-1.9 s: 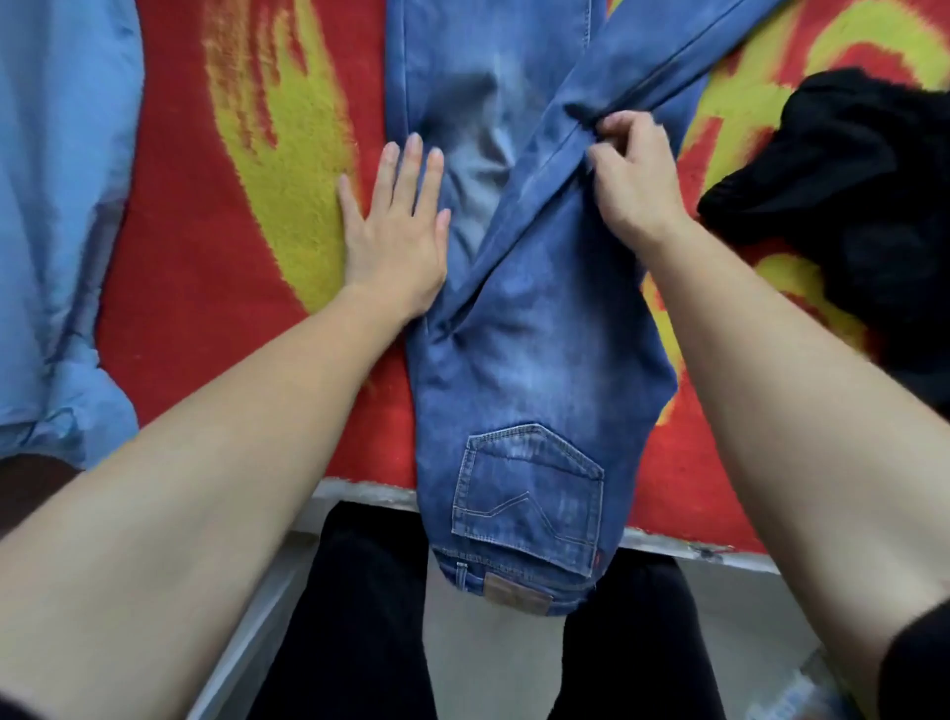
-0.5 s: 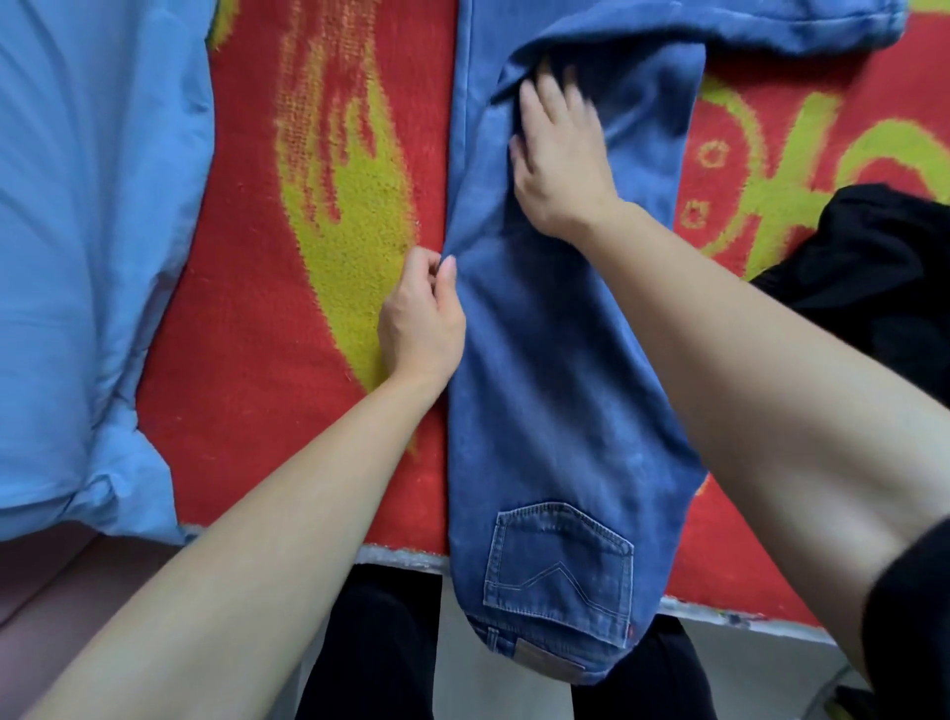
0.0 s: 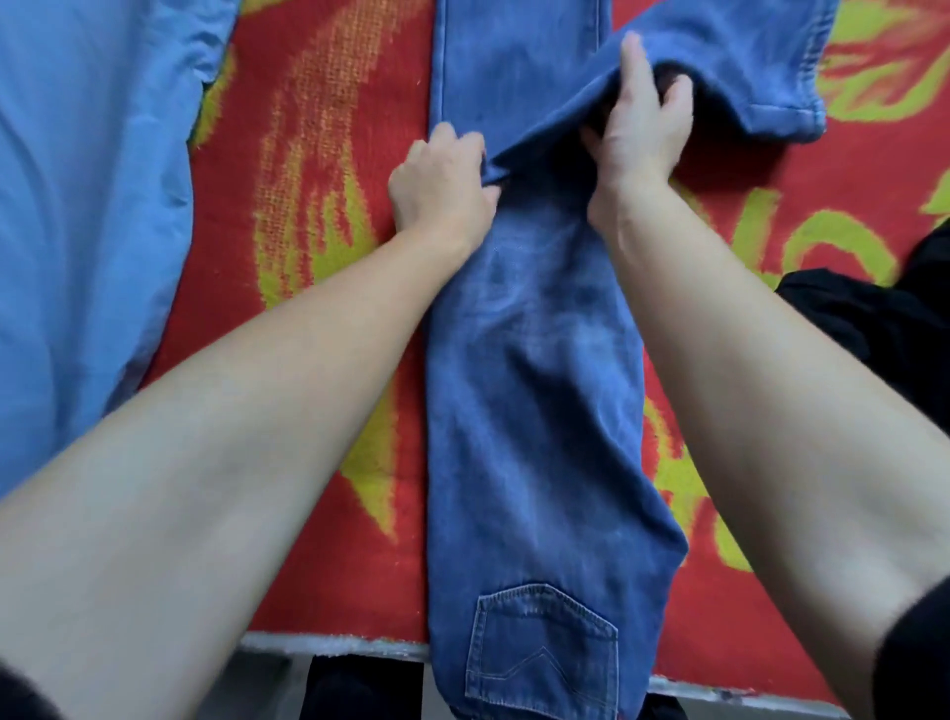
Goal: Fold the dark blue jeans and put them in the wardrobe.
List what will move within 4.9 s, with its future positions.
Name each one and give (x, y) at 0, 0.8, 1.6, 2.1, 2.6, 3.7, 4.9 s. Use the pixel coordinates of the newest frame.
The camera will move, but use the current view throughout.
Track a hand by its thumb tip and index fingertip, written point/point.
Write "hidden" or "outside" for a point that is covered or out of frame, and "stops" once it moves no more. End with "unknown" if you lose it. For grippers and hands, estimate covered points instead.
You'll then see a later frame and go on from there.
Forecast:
dark blue jeans: (534, 334) (531, 310) (528, 325) (528, 325) (528, 325) (548, 563) (599, 708)
left hand: (499, 174)/(473, 155) (442, 68)/(392, 21) (442, 77)/(395, 23) (473, 326)/(463, 272) (469, 523)/(432, 478) outside outside
right hand: (617, 53)/(623, 70) outside outside (570, 321)/(584, 269) (597, 492)/(614, 435) outside/(577, 713) outside

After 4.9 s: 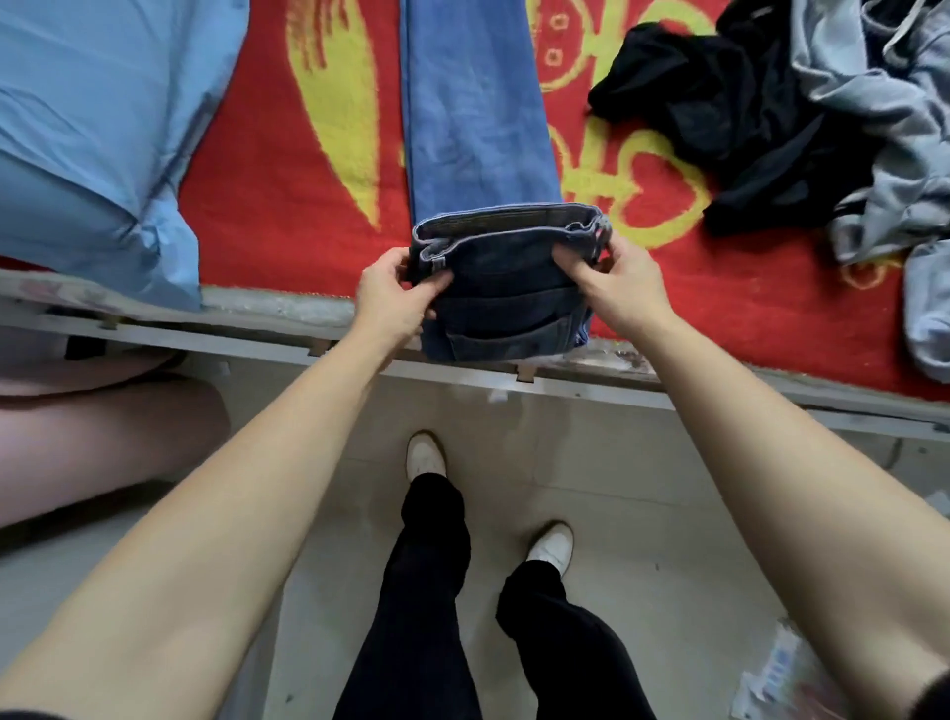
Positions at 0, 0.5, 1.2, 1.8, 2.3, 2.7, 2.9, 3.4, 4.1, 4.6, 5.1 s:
dark blue jeans: (490, 186) (476, 165) (487, 152) (481, 128) (461, 162) (469, 145) (469, 144) (473, 155) (476, 154) (474, 162) (474, 112)
left hand: (447, 279)/(433, 265) (438, 217)/(420, 191) (475, 255)/(441, 197) (431, 290)/(455, 240) (400, 238)/(400, 219) (420, 124)/(402, 139) (411, 143)/(389, 143) (420, 151)/(394, 141) (438, 10)/(418, 20) outside outside
right hand: (556, 251)/(567, 254) (513, 216)/(527, 181) (505, 304)/(524, 232) (537, 296)/(528, 241) (526, 231)/(527, 190) (528, 51)/(586, 55) (517, 129)/(540, 89) (520, 155)/(527, 110) outside/(536, 1) outside outside

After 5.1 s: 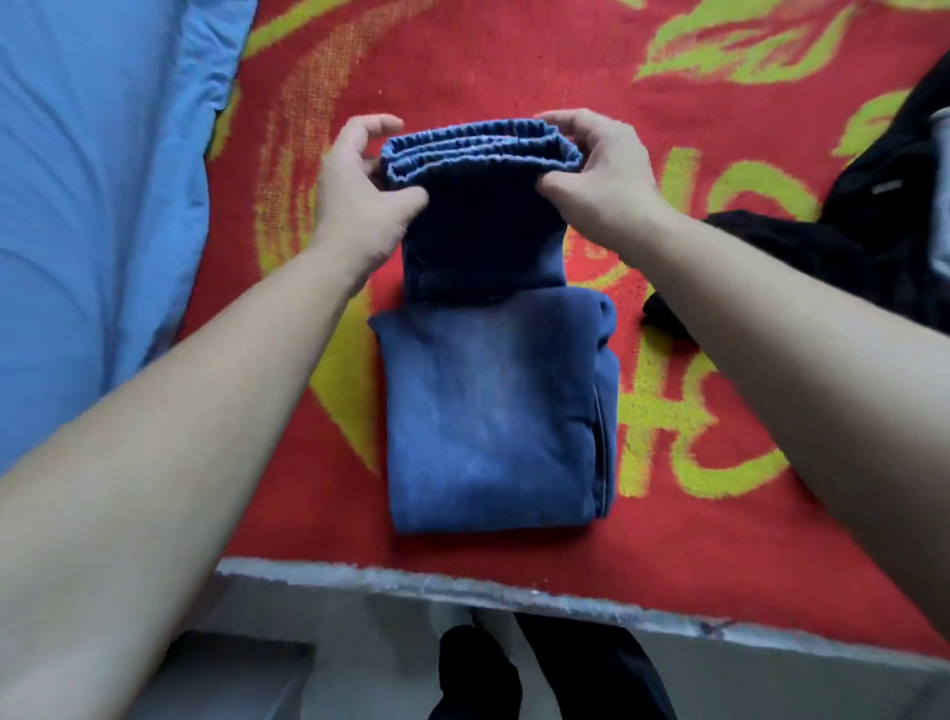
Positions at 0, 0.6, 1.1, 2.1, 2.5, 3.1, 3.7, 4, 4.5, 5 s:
dark blue jeans: (494, 379) (497, 403) (496, 406) (398, 567) hidden hidden hidden hidden hidden hidden
left hand: (418, 202)/(410, 140) (441, 504)/(449, 477) (456, 458)/(419, 428) (307, 657)/(132, 560) unknown
right hand: (550, 181)/(530, 132) (550, 493)/(541, 443) (544, 452)/(569, 406) (490, 635)/(608, 510) unknown

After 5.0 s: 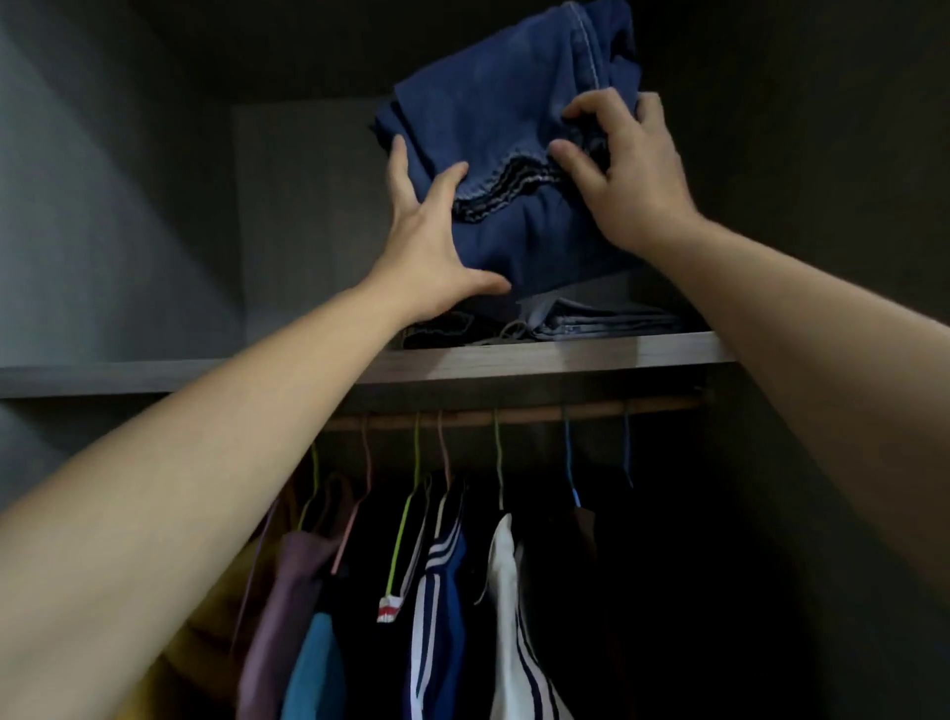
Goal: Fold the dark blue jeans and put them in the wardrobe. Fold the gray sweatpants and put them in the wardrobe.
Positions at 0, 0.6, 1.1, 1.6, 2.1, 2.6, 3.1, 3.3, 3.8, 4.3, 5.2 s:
dark blue jeans: (517, 156) (572, 183) (595, 283) (587, 291) (576, 298) (576, 298) hidden hidden hidden hidden hidden
left hand: (518, 284)/(463, 166) (561, 251)/(531, 176) (552, 312)/(545, 277) (554, 310)/(546, 271) (518, 279)/(507, 239) (525, 374)/(516, 325) unknown
right hand: (560, 142)/(573, 112) (605, 156)/(615, 144) (620, 270)/(617, 261) (624, 283)/(620, 275) (630, 281)/(636, 270) (687, 463)/(708, 392) unknown

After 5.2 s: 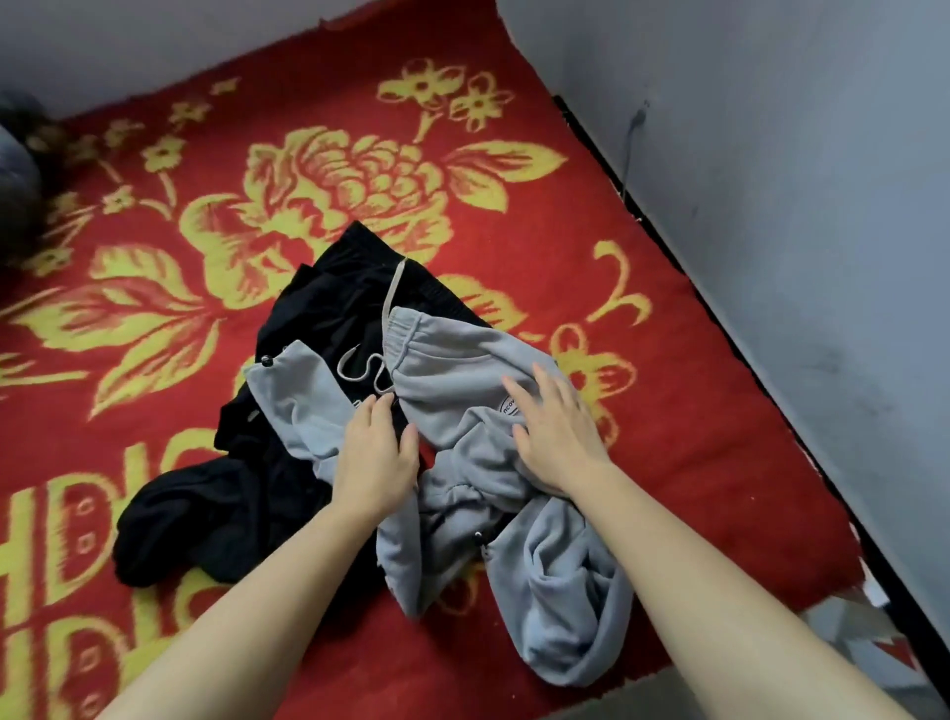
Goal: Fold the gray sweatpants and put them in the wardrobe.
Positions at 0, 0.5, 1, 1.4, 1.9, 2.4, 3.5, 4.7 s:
gray sweatpants: (478, 468) (492, 473) (499, 500) (499, 504) (487, 510) (492, 509) hidden outside
left hand: (411, 425)/(391, 394) (444, 376)/(439, 349) (443, 497)/(466, 446) (425, 500)/(435, 495) (411, 512)/(409, 507) (408, 516)/(425, 463) unknown
right hand: (516, 423)/(511, 373) (531, 468)/(525, 431) (498, 438)/(522, 460) (527, 462)/(540, 468) (490, 483)/(511, 475) (532, 397)/(523, 381) unknown

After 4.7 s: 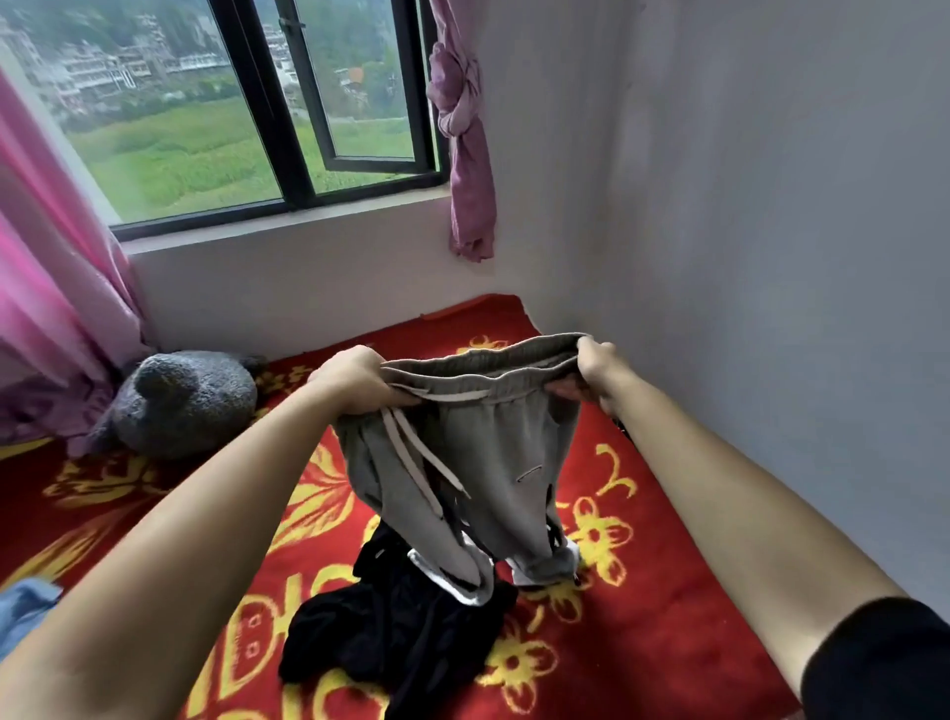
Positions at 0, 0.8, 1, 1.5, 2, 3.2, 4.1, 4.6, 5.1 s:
gray sweatpants: (475, 460) (357, 374) (240, 394) outside outside outside outside outside outside
left hand: (426, 397)/(387, 397) (184, 232)/(103, 244) outside outside outside outside outside outside outside
right hand: (581, 350)/(560, 360) (443, 199)/(435, 163) (302, 146)/(310, 108) outside outside outside outside outside (324, 702)/(334, 710)

